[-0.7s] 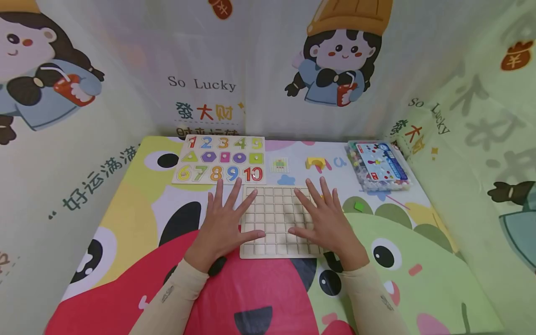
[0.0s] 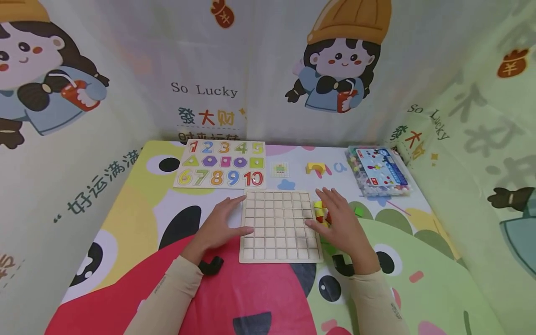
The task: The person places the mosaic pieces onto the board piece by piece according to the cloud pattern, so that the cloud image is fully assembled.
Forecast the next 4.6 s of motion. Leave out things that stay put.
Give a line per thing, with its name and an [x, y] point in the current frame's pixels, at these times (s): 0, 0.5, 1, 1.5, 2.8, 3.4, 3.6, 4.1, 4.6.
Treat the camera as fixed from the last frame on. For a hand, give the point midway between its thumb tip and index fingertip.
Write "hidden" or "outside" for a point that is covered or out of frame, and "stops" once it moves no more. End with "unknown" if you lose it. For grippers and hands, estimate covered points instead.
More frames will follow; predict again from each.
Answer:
orange square mosaic tile: hidden [326, 204] [326, 204] [326, 204] [322, 198] [286, 204] [280, 204] stops
left hand: [248, 214] [245, 228] [243, 231] unknown
right hand: [311, 209] [325, 207] [325, 210] [333, 206] [319, 202] [285, 206] [280, 206] stops

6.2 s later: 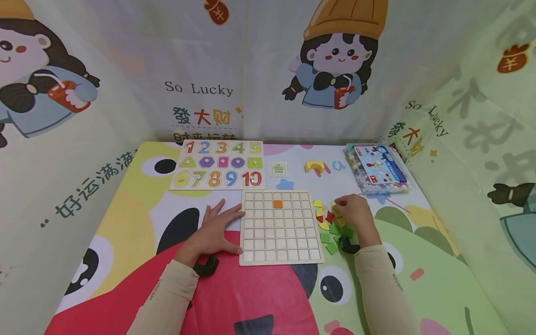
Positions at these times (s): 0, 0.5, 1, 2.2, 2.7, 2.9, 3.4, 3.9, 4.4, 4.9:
yellow mosaic tile: [334, 205] [333, 203] [328, 199] [286, 204] stops
right hand: [336, 207] [335, 206] [331, 199] [285, 203] [285, 204] [285, 204] [290, 201] [323, 201] [342, 204] [341, 212]

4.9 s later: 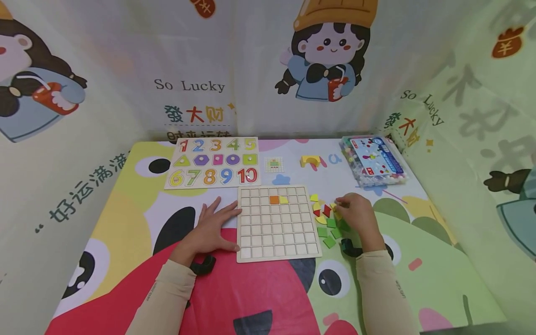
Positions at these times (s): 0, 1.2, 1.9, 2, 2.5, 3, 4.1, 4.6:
yellow mosaic tile: [333, 207] [329, 202] [296, 205] stops
right hand: [337, 206] [334, 201] [298, 204] [296, 205] [293, 209] [293, 209] [317, 206] [337, 207]

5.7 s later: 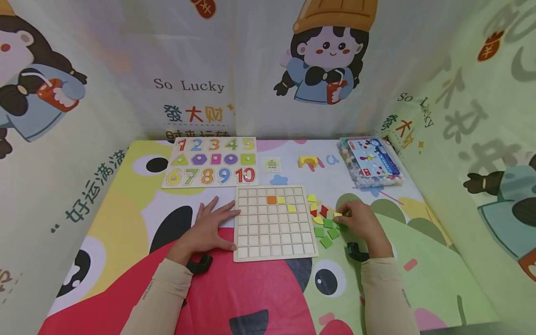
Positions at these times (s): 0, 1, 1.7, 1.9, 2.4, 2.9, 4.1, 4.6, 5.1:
yellow mosaic tile: [338, 215] [310, 214] [293, 218] stops
right hand: [338, 219] [314, 214] [295, 216] [295, 216] [295, 216] [294, 216] [317, 198] stops

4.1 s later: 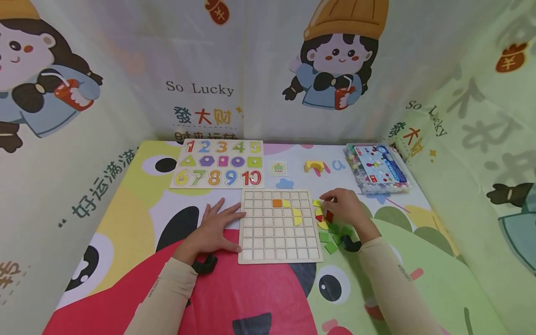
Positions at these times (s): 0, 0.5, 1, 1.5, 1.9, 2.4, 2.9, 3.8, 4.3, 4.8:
yellow mosaic tile: [317, 203] [316, 203] [317, 204] [296, 200] [272, 201] [267, 203] stops
right hand: [322, 203] [318, 204] [321, 206] [297, 199] [272, 200] [267, 202] [267, 203] [299, 202] [321, 212] [321, 215]

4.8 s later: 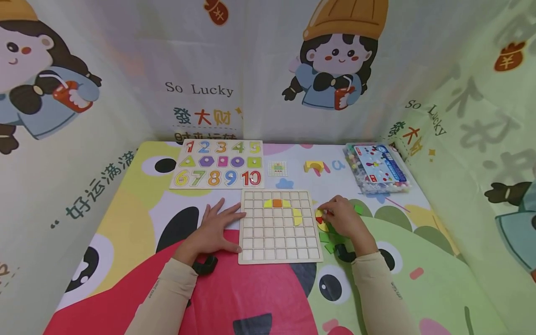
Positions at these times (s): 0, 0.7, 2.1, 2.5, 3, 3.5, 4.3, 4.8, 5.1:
yellow mosaic tile: [319, 213] [319, 213] [263, 212] stops
right hand: [321, 215] [323, 216] [261, 212] [258, 212] [258, 213] [258, 214] [310, 216] [328, 225] [326, 229]

